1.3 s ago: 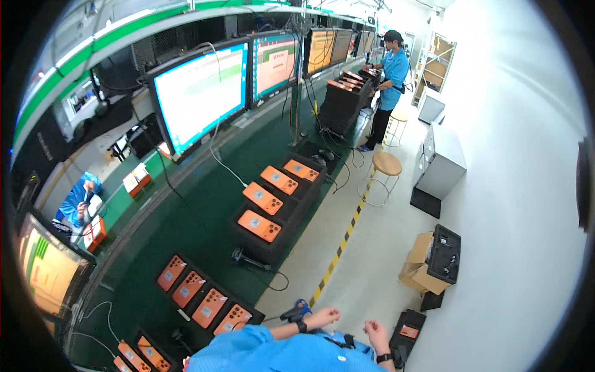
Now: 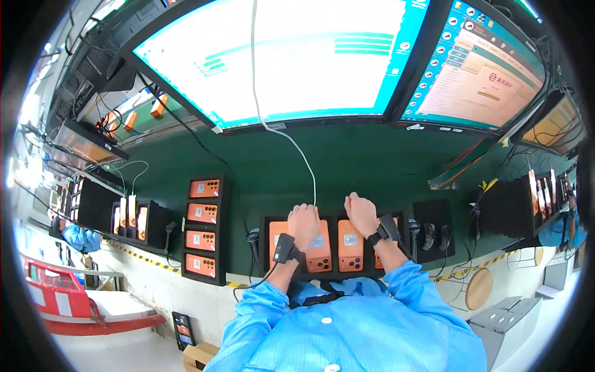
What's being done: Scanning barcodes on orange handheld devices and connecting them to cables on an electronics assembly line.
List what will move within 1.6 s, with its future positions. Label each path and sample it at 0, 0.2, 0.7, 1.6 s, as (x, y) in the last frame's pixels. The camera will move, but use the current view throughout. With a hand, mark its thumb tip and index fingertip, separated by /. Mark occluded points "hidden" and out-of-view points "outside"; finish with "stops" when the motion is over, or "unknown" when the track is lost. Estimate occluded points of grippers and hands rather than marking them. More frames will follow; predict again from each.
white charging cable: (270, 129) (272, 130) (216, 151) (225, 145)
black foam tray with four orange phones: (335, 245) (335, 245) (336, 233) (346, 151)
left hand: (316, 206)/(311, 211) (297, 205)/(293, 212) (265, 230)/(258, 236) (259, 241)/(246, 241)
right hand: (346, 200)/(351, 204) (378, 196)/(379, 192) (403, 243)/(409, 242) (406, 242)/(415, 236)

